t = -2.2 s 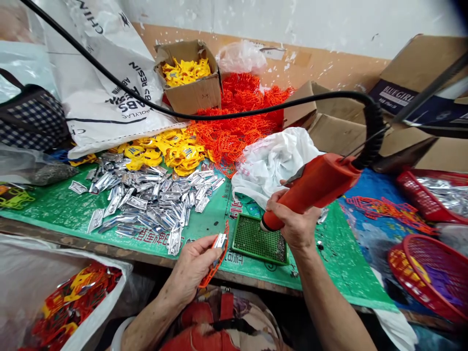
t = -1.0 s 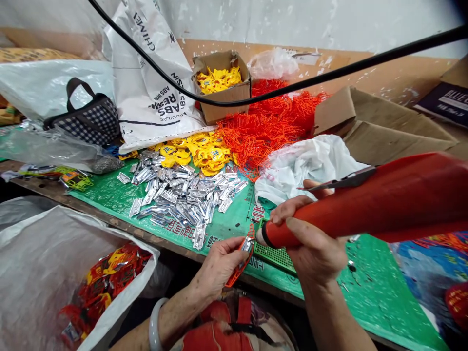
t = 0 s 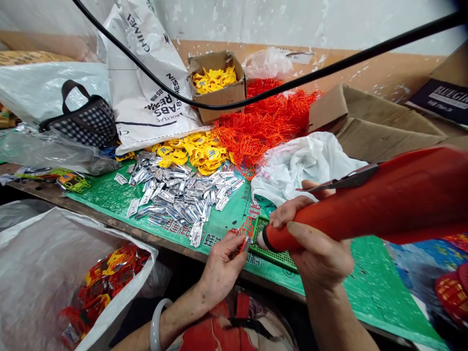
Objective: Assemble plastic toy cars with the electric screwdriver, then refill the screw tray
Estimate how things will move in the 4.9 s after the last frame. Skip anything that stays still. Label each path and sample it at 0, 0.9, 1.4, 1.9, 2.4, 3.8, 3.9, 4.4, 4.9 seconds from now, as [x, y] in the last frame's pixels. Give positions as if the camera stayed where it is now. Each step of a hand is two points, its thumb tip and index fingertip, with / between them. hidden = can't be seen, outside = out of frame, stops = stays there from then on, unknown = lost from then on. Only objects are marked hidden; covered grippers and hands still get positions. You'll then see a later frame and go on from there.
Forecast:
red electric screwdriver: [369, 202] [367, 197] [367, 206] [360, 217] [384, 201] [321, 188] [321, 188] [346, 183] [354, 199]
left hand: [249, 251]/[257, 252] [249, 251]/[255, 254] [249, 256]/[255, 257] [252, 251]/[257, 247] [248, 243]/[251, 237] [240, 235]/[234, 239] [240, 234]/[234, 239] [246, 233]/[239, 238] [248, 235]/[242, 238]
right hand: [286, 220]/[302, 194] [284, 219]/[299, 195] [280, 222]/[290, 204] [267, 227]/[288, 199] [294, 217]/[310, 199] [275, 199]/[281, 201] [275, 200]/[281, 201] [288, 196]/[298, 197] [266, 223]/[276, 215]

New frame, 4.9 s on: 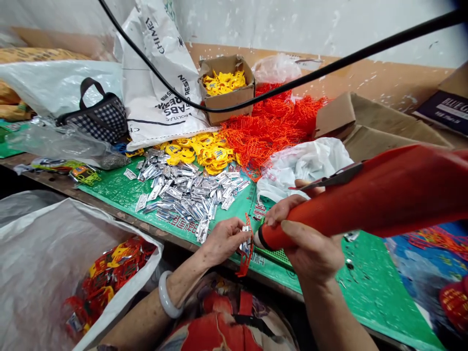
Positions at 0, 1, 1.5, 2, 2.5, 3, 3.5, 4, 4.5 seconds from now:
red electric screwdriver: hidden [353, 205] [340, 218] [372, 210] [391, 205] [384, 194] [398, 183] [402, 146] [402, 146]
orange toy car frame with teal roof: [247, 249] [246, 250] [245, 248] [243, 246] [235, 241] [222, 270] [216, 275] [225, 283] [229, 302]
right hand: [278, 219]/[288, 212] [258, 227]/[269, 211] [248, 239]/[263, 245] unknown

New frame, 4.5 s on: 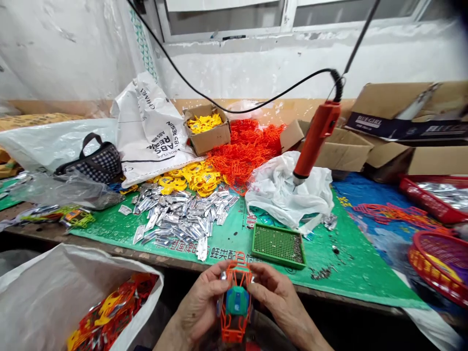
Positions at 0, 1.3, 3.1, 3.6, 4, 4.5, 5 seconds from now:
orange toy car frame with teal roof: [236, 301] [238, 287] [238, 281] [233, 276] [233, 255] [228, 249] [224, 266]
yellow toy car hood: hidden hidden hidden hidden hidden [207, 178] [231, 202]
left hand: [234, 283]/[237, 263] [239, 261]/[243, 256] [236, 257]/[236, 251] [232, 252]/[234, 249] [228, 234]/[232, 231] [221, 234]/[226, 224] [219, 243]/[223, 235]
right hand: [248, 283]/[242, 268] [277, 218]/[274, 218] [158, 131]/[143, 138] [247, 195]/[246, 194] [232, 197]/[228, 198] [207, 189]/[207, 187] [239, 206]/[235, 199]

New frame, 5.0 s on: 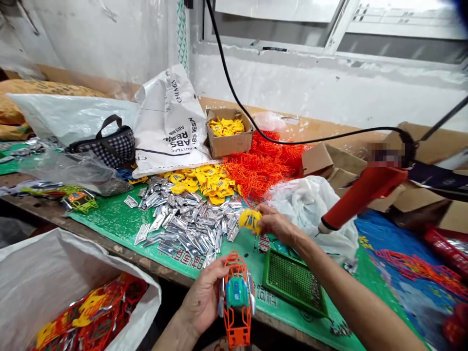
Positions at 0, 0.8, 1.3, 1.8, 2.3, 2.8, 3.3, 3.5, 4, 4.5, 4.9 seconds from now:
red electric screwdriver: [362, 193] [362, 193] [362, 193] [362, 193] [362, 193] [362, 193] [362, 193] [362, 193] [362, 193] [350, 202] [334, 219]
orange toy car frame with teal roof: [237, 297] [246, 289] [257, 287] [254, 293] [250, 292] outside outside outside [259, 350] stops
yellow toy car hood: [250, 220] [258, 279] [295, 301] [294, 308] [291, 306] [265, 295] [263, 309] [260, 307] [260, 296] [259, 301] [257, 301]
left hand: [235, 267]/[238, 257] [257, 300]/[261, 267] [259, 316]/[287, 287] [275, 334]/[297, 300] [270, 331]/[293, 298] [265, 304]/[268, 320] [268, 316]/[268, 329] [270, 322]/[268, 328] [267, 299]/[272, 310] [266, 303]/[269, 321] [264, 302]/[270, 316]
right hand: [259, 227]/[255, 217] [257, 303]/[245, 249] [306, 348]/[291, 268] outside/[288, 279] outside/[284, 279] [270, 311]/[256, 273] [264, 321]/[253, 286] [258, 324]/[250, 287] [354, 212]/[387, 192] [315, 212]/[323, 195] [297, 225]/[302, 224]

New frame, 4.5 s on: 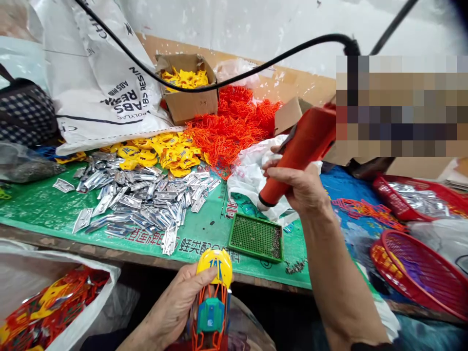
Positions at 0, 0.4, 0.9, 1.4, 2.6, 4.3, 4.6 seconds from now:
red electric screwdriver: [300, 154] [283, 176] [275, 179] [275, 181] [305, 176] [312, 226] [314, 224]
orange toy car frame with teal roof: [211, 312] [212, 310] [216, 306] [218, 307] [220, 308] stops
left hand: [220, 267]/[226, 280] [219, 266]/[227, 275] [222, 262]/[229, 272] [225, 262]/[232, 269] [228, 262]/[234, 269] [231, 264]/[233, 275] [232, 264]/[230, 276]
right hand: [267, 172]/[277, 152] [250, 188]/[257, 187] [242, 193]/[248, 194] [241, 196]/[248, 195] [262, 195]/[269, 176] [244, 248]/[257, 209] [243, 244]/[256, 205]

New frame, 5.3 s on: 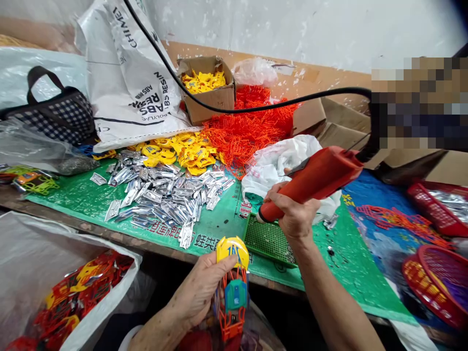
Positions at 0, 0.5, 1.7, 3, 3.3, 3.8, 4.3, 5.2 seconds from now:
red electric screwdriver: [313, 181] [308, 183] [351, 226] [345, 234] [346, 238] [349, 246] [352, 185] [312, 185]
orange toy car frame with teal roof: [234, 295] [233, 294] [233, 297] [233, 298] [233, 297] [232, 300] [234, 307] [242, 325]
yellow toy car hood: [233, 253] [230, 251] [229, 252] [228, 254] [227, 253] [226, 256] [236, 261] [246, 275]
left hand: [243, 255]/[244, 263] [240, 256]/[243, 262] [237, 255]/[240, 258] [239, 256]/[239, 260] [238, 256]/[238, 260] [238, 258]/[238, 260] [245, 263]/[246, 271] [244, 277]/[256, 286]
right hand: [271, 193]/[277, 195] [268, 195]/[273, 197] [288, 242]/[300, 196] [271, 252]/[275, 237] [265, 248]/[286, 214] [260, 252]/[276, 220] [292, 196]/[307, 181] [270, 193]/[276, 195]

